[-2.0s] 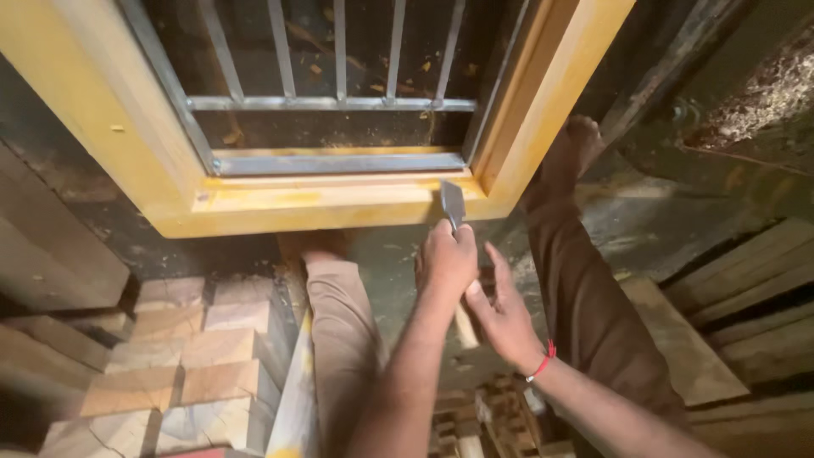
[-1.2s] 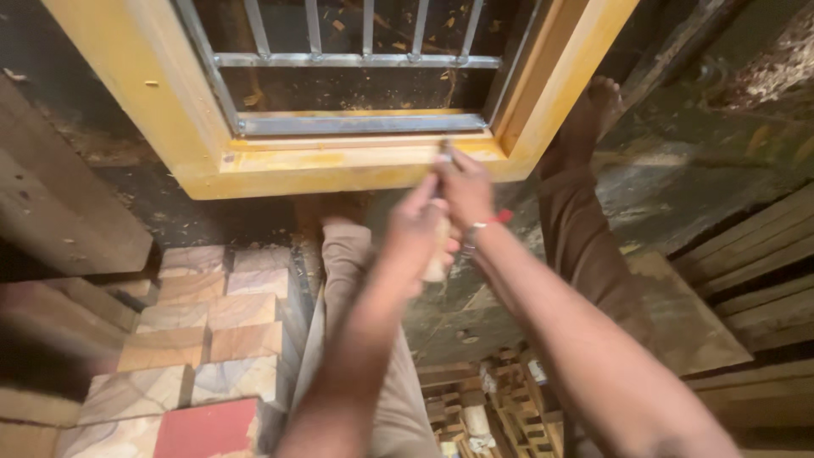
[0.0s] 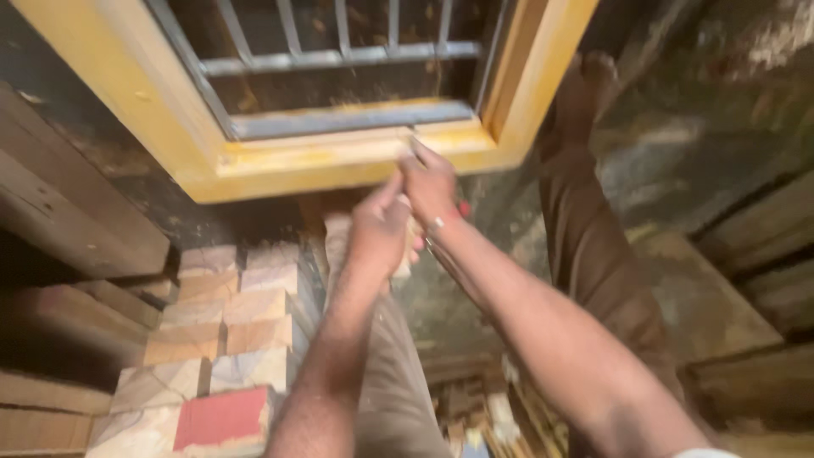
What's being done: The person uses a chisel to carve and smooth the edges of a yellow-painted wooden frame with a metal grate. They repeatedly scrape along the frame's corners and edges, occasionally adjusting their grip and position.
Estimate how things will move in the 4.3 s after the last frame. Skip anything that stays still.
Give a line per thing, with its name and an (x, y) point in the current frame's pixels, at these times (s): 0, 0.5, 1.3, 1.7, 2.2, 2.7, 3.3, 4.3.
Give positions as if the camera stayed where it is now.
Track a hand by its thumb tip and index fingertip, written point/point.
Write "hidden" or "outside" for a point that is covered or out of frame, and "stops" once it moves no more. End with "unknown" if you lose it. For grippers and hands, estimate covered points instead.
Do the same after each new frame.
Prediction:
wide-blade chisel with wooden handle: (407, 197) (342, 201) (352, 153) (402, 92) (365, 109) (353, 114) (313, 124) (496, 239)
left hand: (412, 201)/(414, 174) (346, 205)/(352, 186) (297, 206)/(271, 172) (344, 162)/(314, 128) (328, 165)/(233, 159) (320, 167)/(226, 162) (318, 166)/(228, 159) (380, 196)/(362, 162)
right hand: (416, 157)/(417, 145) (359, 164)/(360, 154) (341, 164)/(349, 118) (430, 124)/(395, 86) (399, 125)/(364, 100) (368, 131)/(328, 111) (344, 145)/(308, 119) (508, 279)/(508, 240)

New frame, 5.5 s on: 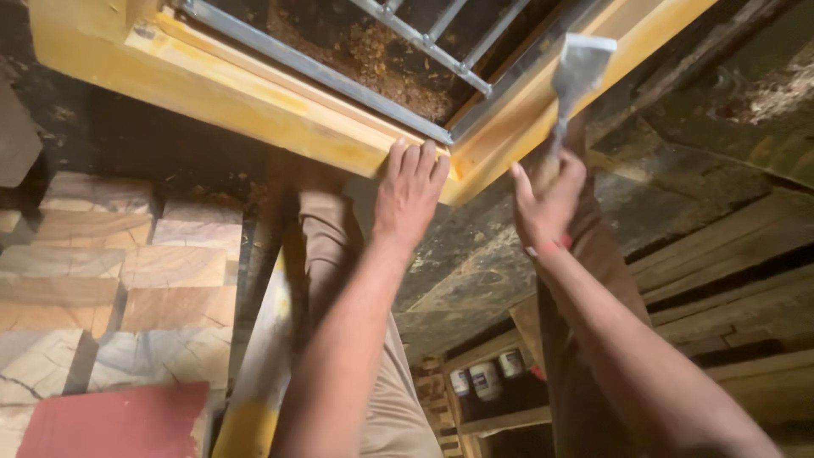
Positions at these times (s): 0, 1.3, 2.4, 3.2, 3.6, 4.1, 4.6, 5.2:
wide-blade chisel with wooden handle: (557, 137) (526, 228) (533, 218) (542, 217) (562, 220) (544, 218) (526, 201) (475, 260)
left hand: (426, 185)/(438, 155) (533, 222)/(526, 205) (505, 195)/(500, 186) (518, 167)/(547, 177) (532, 167)/(565, 177) (522, 165)/(549, 174) (504, 151)/(527, 161) (485, 260)/(475, 246)
right hand: (514, 169)/(558, 155) (533, 236)/(538, 211) (537, 241)/(540, 207) (527, 229)/(523, 198) (551, 245)/(547, 202) (530, 233)/(529, 202) (527, 220)/(521, 187) (509, 254)/(498, 256)

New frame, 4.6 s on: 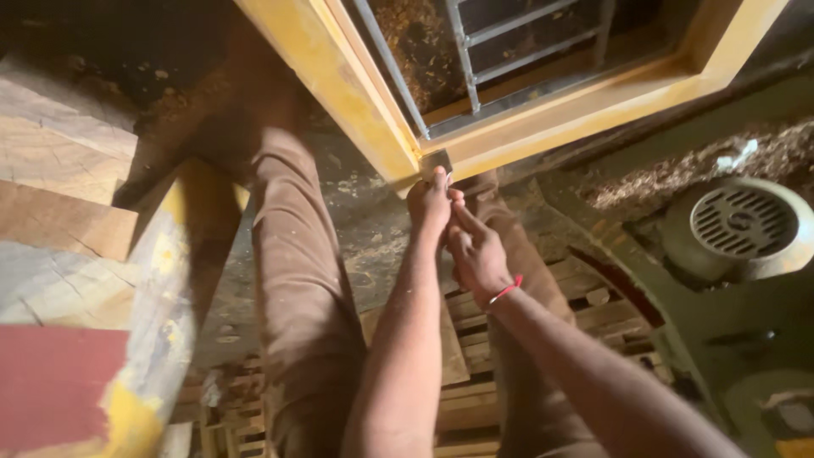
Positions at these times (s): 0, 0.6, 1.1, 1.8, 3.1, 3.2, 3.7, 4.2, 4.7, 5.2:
wide-blade chisel with wooden handle: (450, 214) (399, 254) (363, 225) (360, 231) (361, 222) (361, 213) (362, 231) (365, 216) (361, 229) (359, 216)
left hand: (439, 165)/(453, 180) (410, 255)/(399, 241) (377, 238)/(359, 207) (384, 241)/(361, 211) (385, 229)/(359, 200) (385, 224)/(360, 195) (386, 243)/(359, 212) (395, 223)/(365, 196) (390, 241)/(362, 211) (384, 226)/(359, 200)
right hand: (457, 229)/(454, 200) (426, 255)/(411, 255) (369, 202)/(355, 204) (356, 201)/(342, 213) (359, 184)/(345, 196) (358, 178)/(345, 191) (355, 198)/(341, 213) (358, 182)/(349, 199) (357, 194)/(344, 211) (353, 180)/(345, 202)

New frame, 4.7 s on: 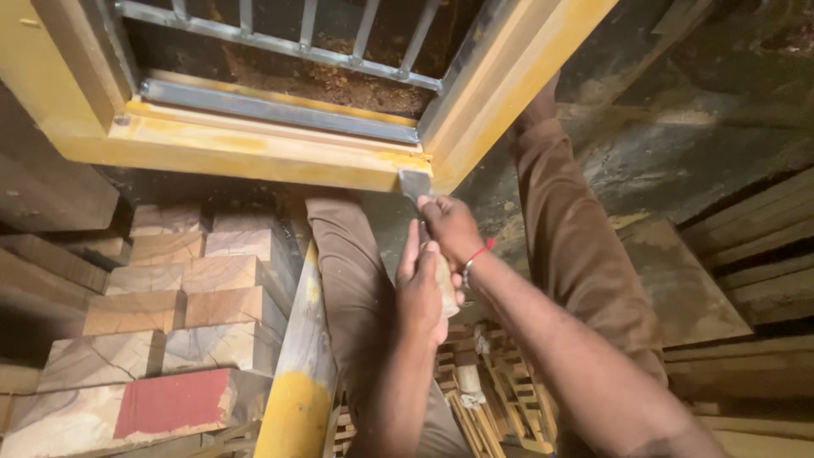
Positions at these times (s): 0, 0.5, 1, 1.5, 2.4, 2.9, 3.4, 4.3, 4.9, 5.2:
wide-blade chisel with wooden handle: (427, 234) (435, 216) (424, 238) (442, 227) (435, 234) (437, 215) (429, 235) (587, 185) (505, 240) (375, 204)
left hand: (435, 245)/(419, 220) (440, 227)/(425, 205) (424, 252)/(417, 225) (445, 227)/(430, 204) (437, 238)/(426, 217) (441, 216)/(429, 197) (426, 241)/(418, 219) (477, 210)/(438, 165) (502, 228)/(493, 213) (391, 210)/(392, 163)
right hand: (423, 200)/(422, 217) (427, 182)/(432, 203) (412, 212)/(420, 225) (426, 195)/(434, 214) (419, 204)/(429, 220) (421, 184)/(429, 205) (413, 203)/(422, 218) (576, 175)/(578, 171) (486, 290)/(493, 229) (451, 314)/(451, 254)

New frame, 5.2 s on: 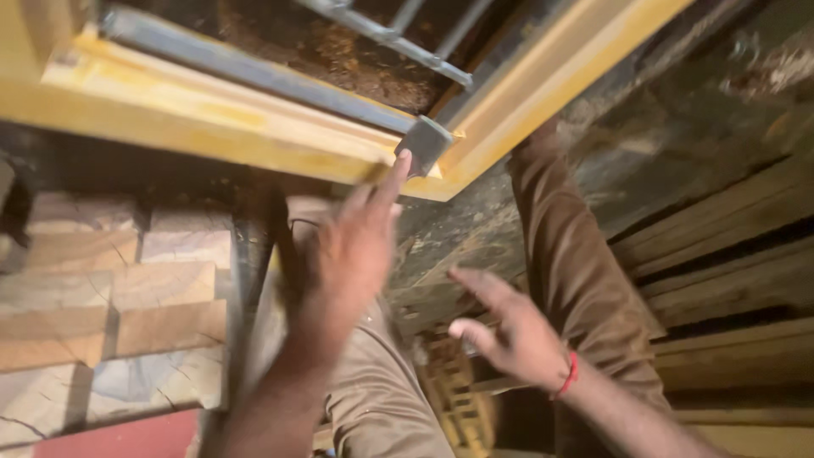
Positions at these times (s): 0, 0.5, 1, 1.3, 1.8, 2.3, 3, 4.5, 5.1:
wide-blade chisel with wooden handle: (375, 206) (351, 156) (327, 154) (328, 154) (313, 135) (331, 141) (279, 130) (431, 90) (409, 83)
left hand: (393, 215)/(397, 163) (379, 177)/(389, 171) (376, 170)/(382, 169) (378, 172)/(385, 172) (359, 164)/(365, 165) (373, 167)/(378, 163) (336, 159)/(345, 160) (487, 70)/(459, 58) (471, 51)/(445, 35)
right hand: (458, 328)/(459, 263) (485, 286)/(489, 236) (495, 283)/(497, 230) (500, 284)/(503, 228) (502, 283)/(501, 226) (497, 278)/(497, 221) (489, 279)/(491, 225) (393, 141)/(399, 113) (390, 140)/(398, 123)

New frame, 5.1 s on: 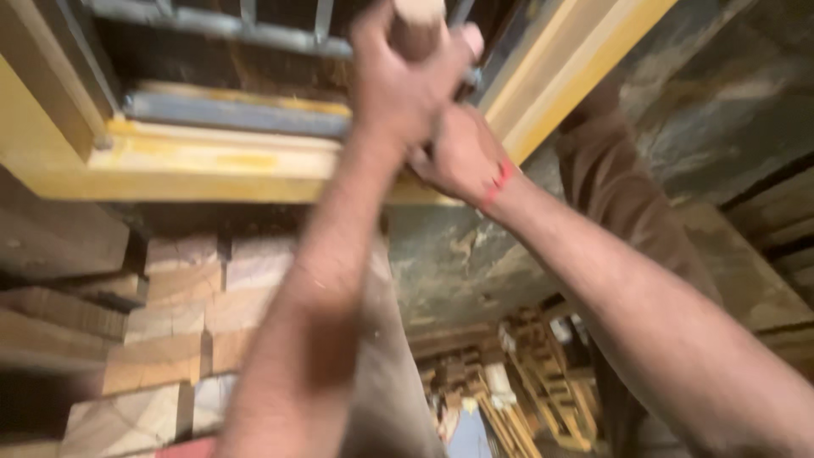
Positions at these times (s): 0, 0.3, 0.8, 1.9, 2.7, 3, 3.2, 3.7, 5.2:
wide-blade chisel with wooden handle: (424, 89) (439, 110) (439, 282) (432, 232) (414, 234) (409, 251) (446, 254) (451, 230) (613, 224)
left hand: (479, 43)/(451, 31) (477, 59)/(445, 46) (481, 323)/(467, 295) (428, 185)/(436, 198) (413, 182)/(427, 195) (410, 207)/(422, 217) (438, 212)/(451, 217) (446, 186)/(457, 198) (438, 194)/(425, 149)
right hand: (417, 149)/(424, 128) (409, 150)/(416, 128) (446, 254)/(423, 252) (446, 249)/(438, 217) (427, 256)/(421, 210) (419, 283)/(420, 240) (460, 286)/(453, 244) (472, 245)/(459, 210) (619, 276)/(619, 235)

